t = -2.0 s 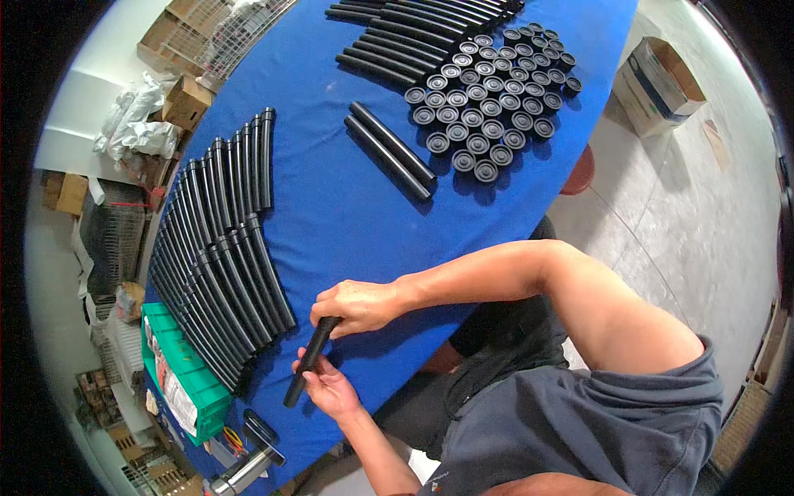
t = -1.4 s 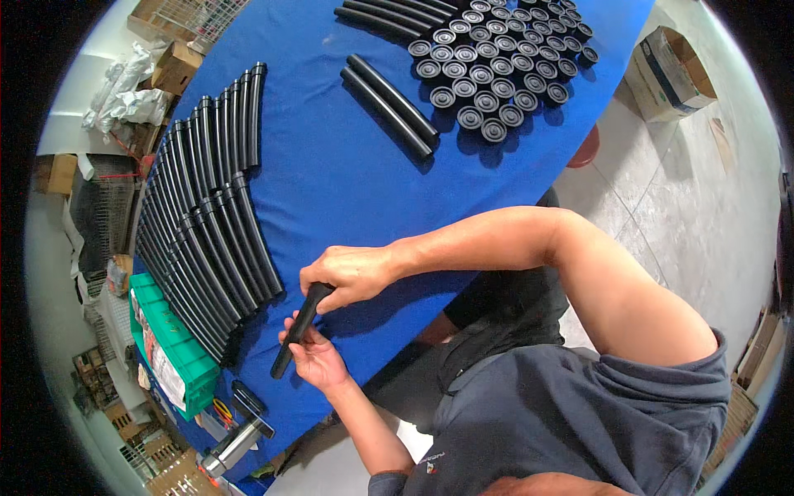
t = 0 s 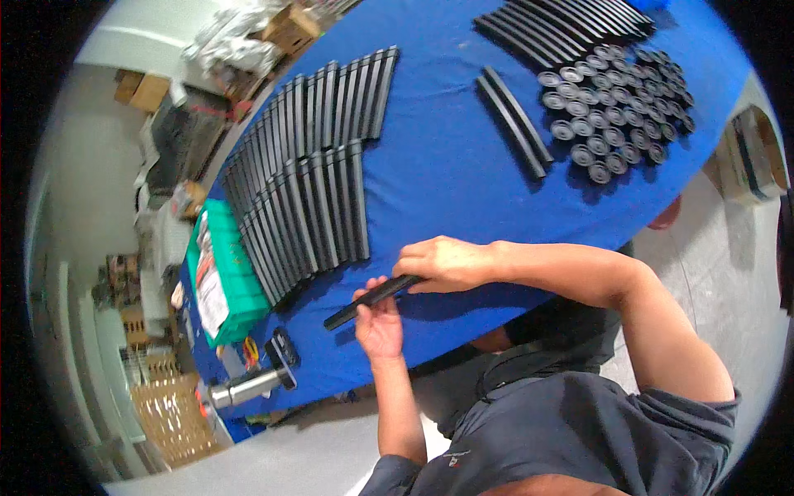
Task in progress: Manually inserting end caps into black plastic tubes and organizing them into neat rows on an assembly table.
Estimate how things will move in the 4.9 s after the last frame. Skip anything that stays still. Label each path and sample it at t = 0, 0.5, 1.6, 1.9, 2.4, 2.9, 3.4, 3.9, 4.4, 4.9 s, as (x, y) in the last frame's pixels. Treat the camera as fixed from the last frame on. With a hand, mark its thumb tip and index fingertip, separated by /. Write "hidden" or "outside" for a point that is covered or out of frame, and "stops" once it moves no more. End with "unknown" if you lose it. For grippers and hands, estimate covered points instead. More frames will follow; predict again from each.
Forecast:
left hand: (360, 310)/(359, 291) (369, 305)/(364, 292) (373, 302)/(369, 286) (369, 301)/(364, 284) (370, 300)/(367, 285) (370, 301)/(367, 286) (369, 299)/(366, 284) (355, 307)/(358, 290) (345, 307)/(355, 289) (347, 307)/(356, 290)

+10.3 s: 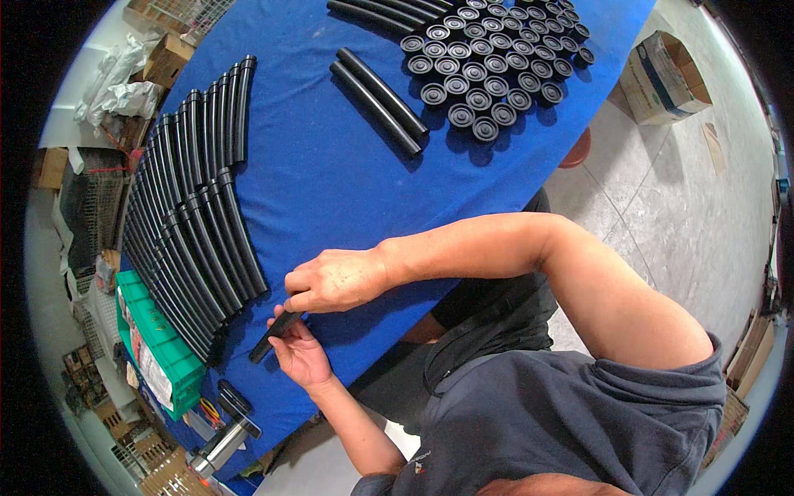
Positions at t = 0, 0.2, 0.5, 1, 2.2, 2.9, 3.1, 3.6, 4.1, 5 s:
black plastic tube with end cap: (279, 326) (282, 324) (282, 317) (302, 290) (262, 246) (240, 232) stops
left hand: (268, 341)/(269, 321) (271, 342)/(269, 322) (261, 349)/(264, 324) (274, 356)/(284, 327) (272, 260)/(265, 251) (213, 133)/(198, 137) (208, 131)/(197, 138) (214, 133)/(194, 134) (242, 102)/(225, 96) (460, 153)/(483, 121)
right hand: (313, 319)/(300, 303) (313, 318)/(308, 304) (306, 300)/(294, 284) (299, 252)/(287, 232) (282, 213)/(271, 187) (298, 256)/(288, 234) (297, 257)/(287, 236) (299, 258)/(291, 238) (291, 263)/(285, 243) (295, 256)/(283, 241)

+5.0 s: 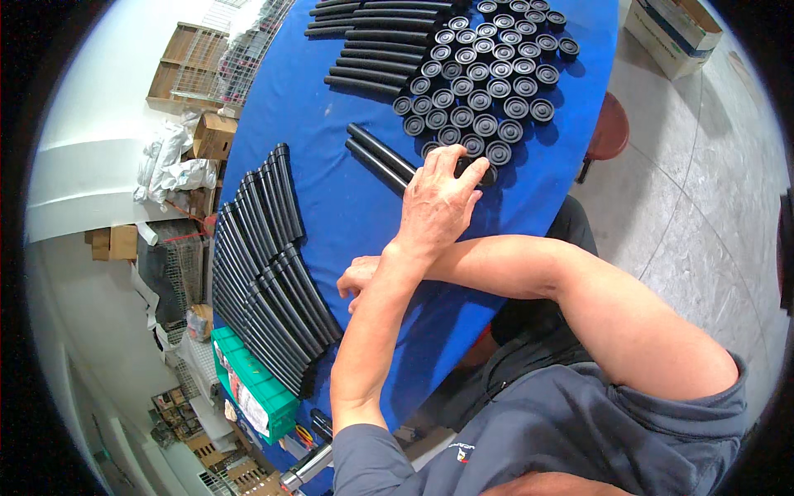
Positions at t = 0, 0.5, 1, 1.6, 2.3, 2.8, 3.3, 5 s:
black plastic tube: (382, 170) (382, 170) (382, 170) (382, 170) (382, 170) (382, 170) (369, 206) (363, 354)
round black end cap: (486, 176) (485, 178) (485, 181) (481, 185) (376, 235) (323, 262) stops
round black end cap: (464, 166) (466, 168) hidden hidden (327, 243) stops
left hand: (476, 196)/(485, 161) (482, 194)/(484, 161) (484, 197)/(479, 167) (485, 198)/(475, 167) (341, 240)/(315, 238) (379, 205)/(378, 172) (379, 197)/(357, 181) (380, 354)/(365, 351)
right hand: (359, 307)/(349, 296) (358, 312)/(350, 297) (357, 313)/(352, 300) (361, 312)/(355, 296) (374, 326)/(381, 311) (371, 324)/(359, 317) (372, 324)/(361, 315) (383, 344)/(360, 345)

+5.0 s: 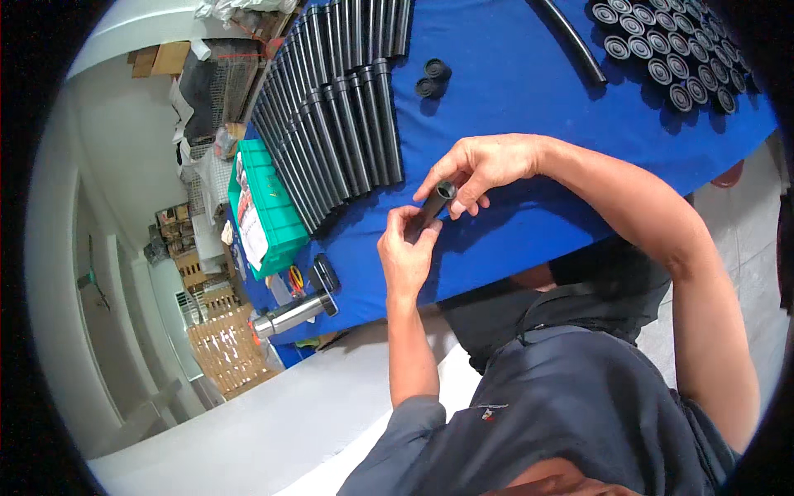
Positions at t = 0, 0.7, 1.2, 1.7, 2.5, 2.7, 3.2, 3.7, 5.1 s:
black plastic tube: (428, 212) (440, 220) (404, 220) (433, 205) (438, 228) (434, 207) (441, 195) (442, 198) (416, 236)
round black end cap: (426, 88) (426, 88) (426, 88) (426, 88) (426, 88) (426, 88) (426, 89) (414, 151) (456, 127)
left hand: (435, 221)/(418, 211) (433, 241)/(427, 220) (374, 233)/(382, 217) (439, 217)/(410, 203) (437, 249)/(431, 225) (423, 229)/(417, 211) (442, 92)/(408, 77) (429, 153)/(400, 129) (396, 243)/(410, 232)
right hand: (457, 211)/(424, 200) (467, 225)/(424, 223) (460, 229)/(422, 205) (460, 215)/(427, 204) (464, 229)/(429, 225) (456, 212)/(432, 204) (447, 180)/(441, 177) (447, 163)/(432, 139) (467, 142)/(435, 117)

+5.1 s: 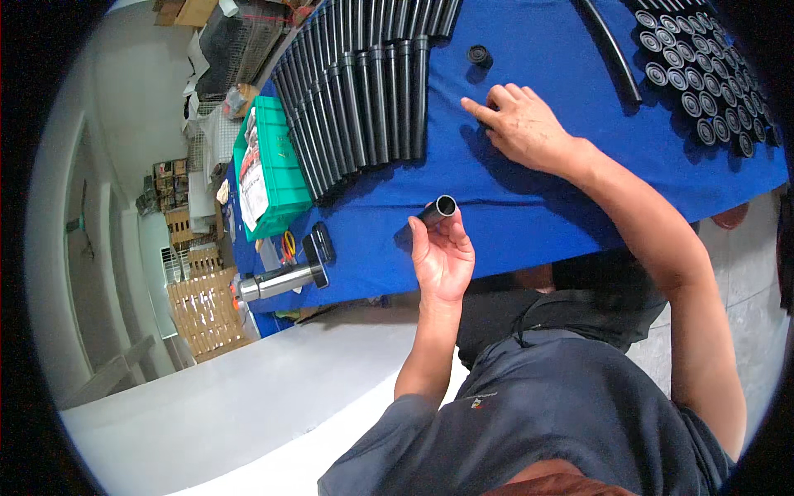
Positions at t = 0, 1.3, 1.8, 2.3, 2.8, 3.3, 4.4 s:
black plastic tube: (433, 213) (421, 210) (412, 202) (418, 201) (414, 202) (425, 195) (416, 204)
round black end cap: (491, 114) hidden (478, 141) (478, 161) (470, 166) (484, 166) (469, 178)
left hand: (408, 219)/(426, 210) (430, 201)/(435, 182) (436, 187)/(430, 173) (449, 184)/(440, 171) (449, 182)/(441, 171) (421, 199)/(418, 183) (405, 209)/(404, 192)
right hand: (495, 133)/(469, 102) (471, 163)/(454, 127) (486, 153)/(477, 127) (482, 175)/(468, 152) (479, 179)/(461, 156) (481, 186)/(470, 161) (463, 198)/(452, 178)

